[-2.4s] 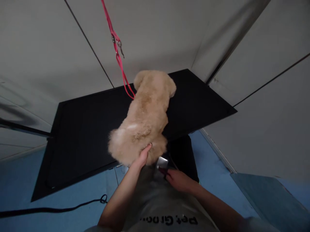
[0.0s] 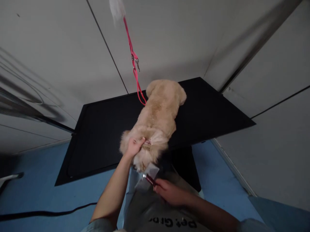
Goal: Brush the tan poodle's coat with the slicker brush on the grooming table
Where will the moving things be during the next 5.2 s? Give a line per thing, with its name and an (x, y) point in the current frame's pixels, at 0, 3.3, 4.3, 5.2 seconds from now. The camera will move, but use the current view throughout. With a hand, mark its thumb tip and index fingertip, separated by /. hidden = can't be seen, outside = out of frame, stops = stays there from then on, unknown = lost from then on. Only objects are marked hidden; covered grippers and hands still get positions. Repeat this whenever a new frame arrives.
slicker brush with red handle: (149, 179) (159, 159) (166, 95) hidden
tan poodle: (156, 117) hidden (162, 100) (182, 109)
right hand: (153, 180)/(156, 185) (164, 163)/(164, 167) (165, 104)/(162, 110) unknown

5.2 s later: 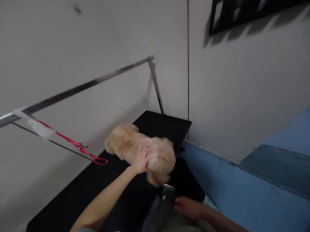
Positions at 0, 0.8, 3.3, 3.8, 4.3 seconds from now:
slicker brush with red handle: hidden (176, 188) (166, 205) (164, 226) (160, 163)
tan poodle: (139, 150) (139, 152) hidden (137, 156) (137, 155)
left hand: (150, 163)/(155, 153) (143, 159)/(147, 163) unknown

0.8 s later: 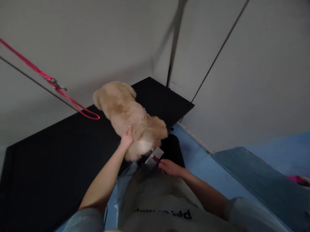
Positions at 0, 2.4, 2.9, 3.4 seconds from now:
slicker brush with red handle: (156, 159) (144, 168) (137, 181) (149, 134)
right hand: (158, 163)/(160, 167) (148, 179)/(149, 184) (141, 185)/(144, 189) (149, 139)/(150, 144)

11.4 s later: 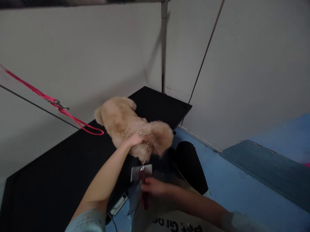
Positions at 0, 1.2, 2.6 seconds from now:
slicker brush with red handle: (143, 177) (148, 168) (153, 154)
right hand: (140, 182)/(143, 186) (145, 176)/(147, 178) (146, 163)/(148, 165)

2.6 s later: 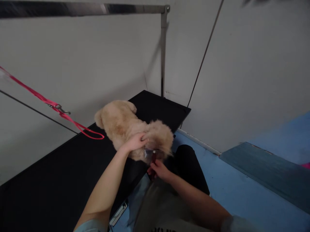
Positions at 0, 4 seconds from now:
slicker brush with red handle: (154, 159) (143, 163)
right hand: (147, 169)/(149, 171) (138, 167)/(137, 170)

